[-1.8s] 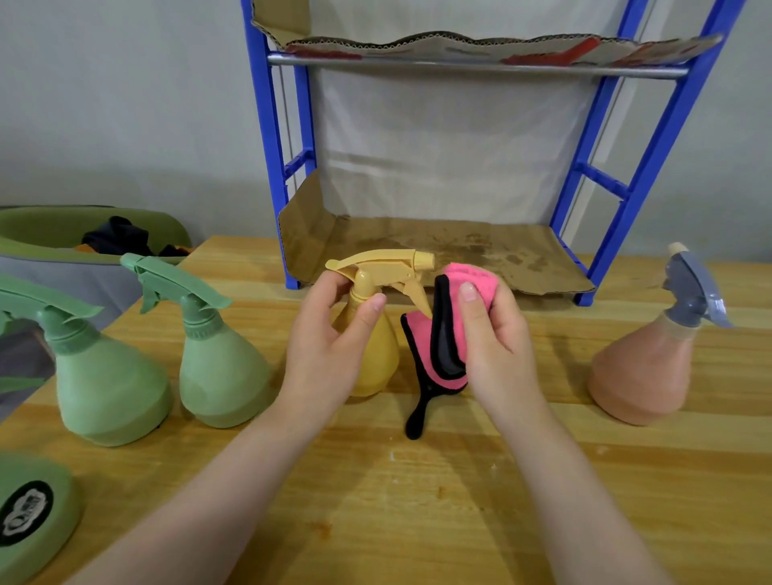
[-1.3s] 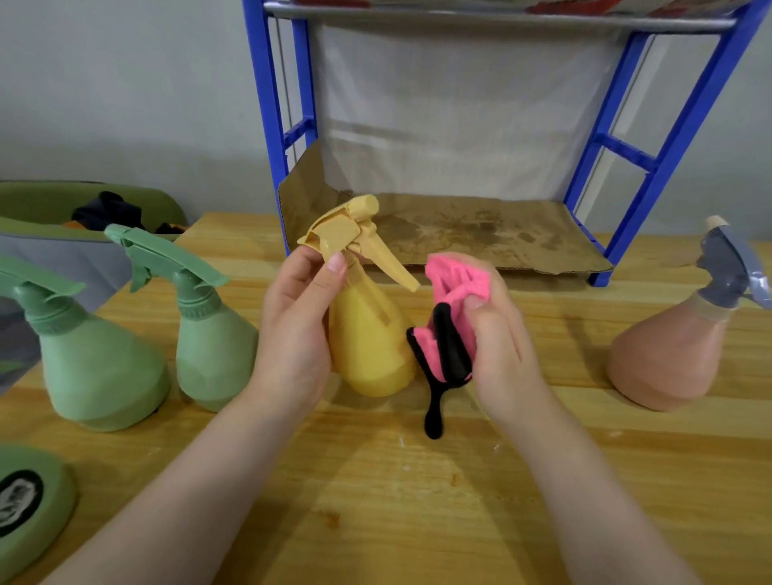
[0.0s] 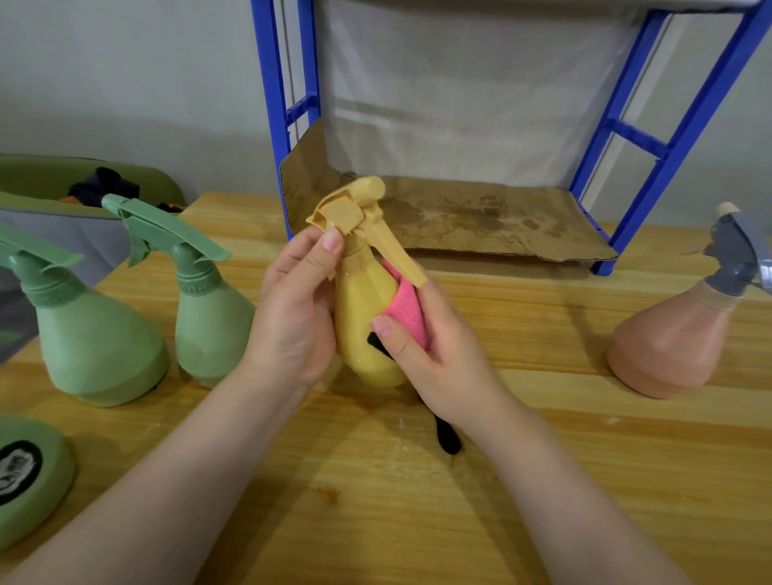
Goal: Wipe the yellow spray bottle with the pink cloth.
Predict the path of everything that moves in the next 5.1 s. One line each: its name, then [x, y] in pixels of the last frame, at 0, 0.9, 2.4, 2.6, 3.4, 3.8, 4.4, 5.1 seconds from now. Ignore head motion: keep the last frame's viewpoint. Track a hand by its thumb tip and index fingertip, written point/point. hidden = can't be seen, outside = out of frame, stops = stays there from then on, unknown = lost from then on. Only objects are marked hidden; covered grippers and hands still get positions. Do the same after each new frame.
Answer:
yellow spray bottle: [363, 296] [388, 345] hidden [355, 296] [386, 342] [415, 306] [369, 276] [365, 281]
pink cloth with black trim: [405, 317] [428, 387] hidden [411, 359] [421, 366] [442, 330] [413, 315] [421, 325]
left hand: [340, 235]/[361, 233] [400, 270]/[411, 269] unknown
right hand: [372, 315]/[388, 253] [396, 303]/[376, 275] unknown

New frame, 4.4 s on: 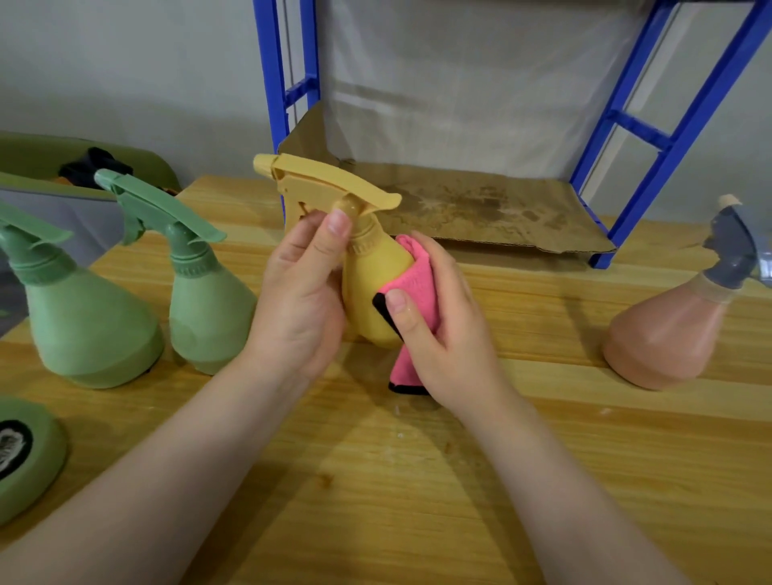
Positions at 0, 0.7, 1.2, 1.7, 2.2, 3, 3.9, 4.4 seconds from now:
yellow spray bottle: [368, 259] [364, 264] [392, 293] [373, 259] [338, 234] [382, 307] [345, 244] [346, 258]
pink cloth with black trim: [411, 302] [420, 310] [418, 322] [408, 309] [408, 342] [405, 347] [410, 333] [404, 339]
left hand: [350, 212]/[361, 211] [336, 203]/[372, 202] [420, 280]/[434, 249] [360, 220]/[379, 204] [279, 182]/[307, 172] [405, 250]/[420, 254] [277, 176]/[316, 172] [293, 171]/[336, 183]
right hand: [391, 285]/[410, 230] [403, 286]/[402, 227] [386, 283]/[400, 245] [371, 304]/[413, 239] [398, 297]/[413, 244] [383, 289]/[390, 260] [385, 304]/[409, 245] [370, 311]/[386, 245]

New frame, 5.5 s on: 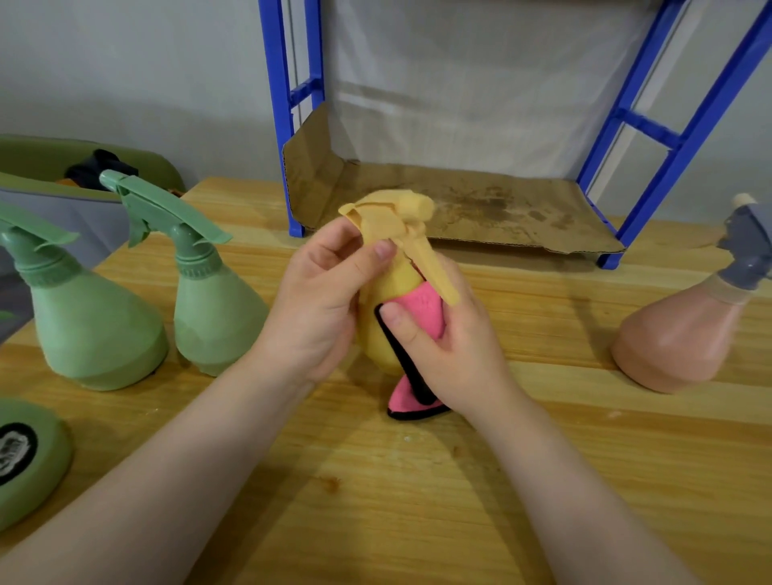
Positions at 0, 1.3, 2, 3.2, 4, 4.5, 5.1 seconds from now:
yellow spray bottle: [388, 277] [390, 300] [380, 293] [393, 287] [378, 295] [388, 304] [398, 306]
pink cloth with black trim: [414, 338] [462, 306] [450, 323] [458, 341] [470, 337] [441, 334] [470, 371]
left hand: [390, 246]/[398, 225] [416, 267]/[412, 254] [412, 269]/[414, 245] [430, 281]/[428, 255] [416, 264]/[416, 243] [419, 265]/[422, 244] [410, 262]/[419, 242]
right hand: [385, 305]/[404, 250] [465, 306]/[475, 188] [466, 241]/[505, 251] [488, 232]/[469, 276] [542, 221]/[486, 252] [441, 261]/[438, 262] [455, 250]/[434, 298]

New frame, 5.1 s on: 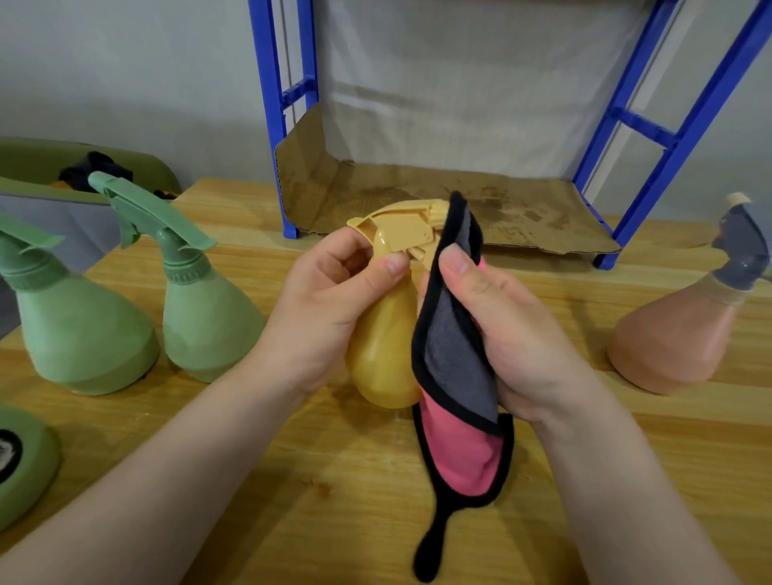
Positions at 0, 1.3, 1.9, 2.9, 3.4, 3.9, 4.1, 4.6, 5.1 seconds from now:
yellow spray bottle: [388, 308] [397, 310] [407, 271] [372, 274] [370, 272] [377, 272] [374, 276] [382, 263] [389, 256]
pink cloth with black trim: [458, 374] [480, 379] [490, 299] [440, 326] [437, 323] [453, 263] [445, 288] [416, 313] [403, 362]
left hand: [400, 264]/[409, 243] [393, 257]/[420, 241] [420, 283]/[419, 243] [411, 286]/[411, 267] [405, 289]/[407, 270] [416, 296]/[412, 276] [416, 297]/[414, 275] [387, 278]/[393, 255] [395, 268]/[391, 234]
right hand: [442, 251]/[422, 299] [521, 211]/[464, 243] [606, 215]/[535, 213] [437, 240]/[431, 258] [435, 248]/[462, 270] [431, 260]/[469, 225] [434, 251]/[475, 233] [416, 275]/[447, 240] [426, 254]/[438, 245]

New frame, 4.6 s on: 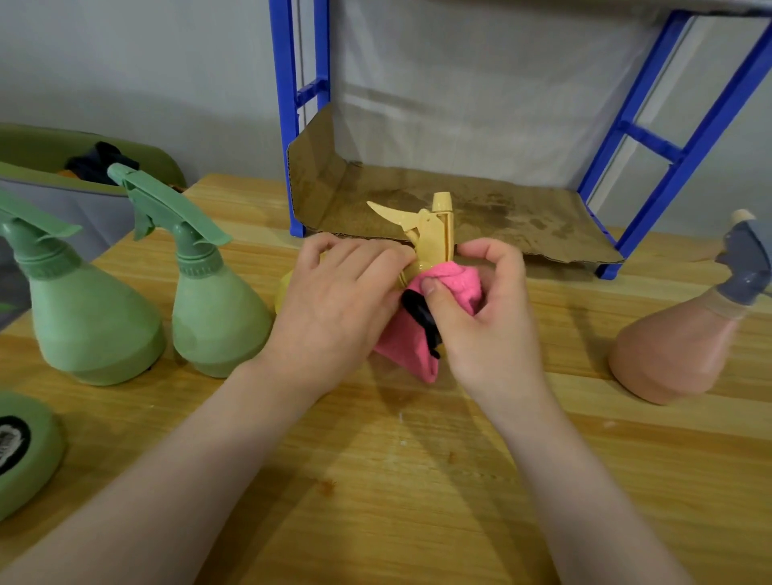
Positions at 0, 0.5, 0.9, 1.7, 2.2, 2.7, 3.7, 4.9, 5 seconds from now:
yellow spray bottle: [392, 265] [401, 259] [392, 266] [321, 237] [366, 254] [362, 247] [426, 299] [616, 284] [616, 283]
pink cloth with black trim: [425, 316] [413, 364] [428, 359] [405, 345] [405, 343] [404, 366] [467, 388] [692, 462] [703, 464]
left hand: [397, 280]/[403, 258] [406, 271]/[403, 237] [399, 261]/[391, 229] [259, 186]/[266, 168] [332, 208]/[352, 188] [340, 208]/[361, 190] [410, 253]/[433, 229] [652, 241]/[648, 251] [655, 240]/[652, 247]
right hand: [425, 279]/[459, 245] [440, 259]/[450, 250] [446, 255]/[453, 260] [419, 276]/[383, 283] [437, 264]/[392, 263] [429, 280]/[408, 301] [471, 293]/[445, 323] outside outside

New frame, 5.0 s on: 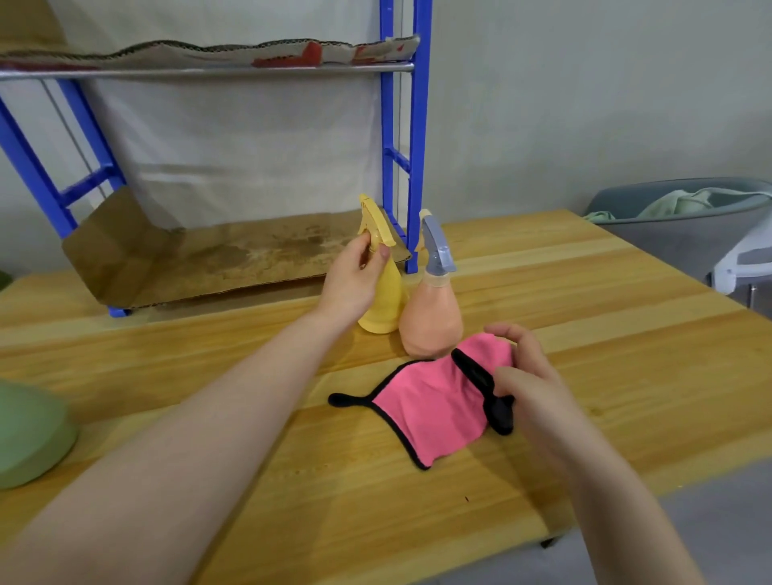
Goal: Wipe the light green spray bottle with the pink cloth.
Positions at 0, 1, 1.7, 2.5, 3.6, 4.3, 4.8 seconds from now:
pink cloth with black trim: [437, 398] [230, 415] [186, 427] [181, 371] [132, 374] [118, 368] [88, 374]
light green spray bottle: [27, 431] [27, 431] [27, 391] [153, 355] [109, 340] [133, 358] [49, 335]
left hand: [386, 242]/[392, 247] outside outside [89, 325]/[104, 294] [32, 308]/[39, 288] [73, 325]/[88, 303] outside
right hand: [494, 386]/[479, 333] [197, 318]/[203, 355] [196, 324]/[176, 341] [172, 312]/[155, 307] [117, 343]/[120, 307] [87, 358]/[113, 315] [77, 365]/[109, 307]

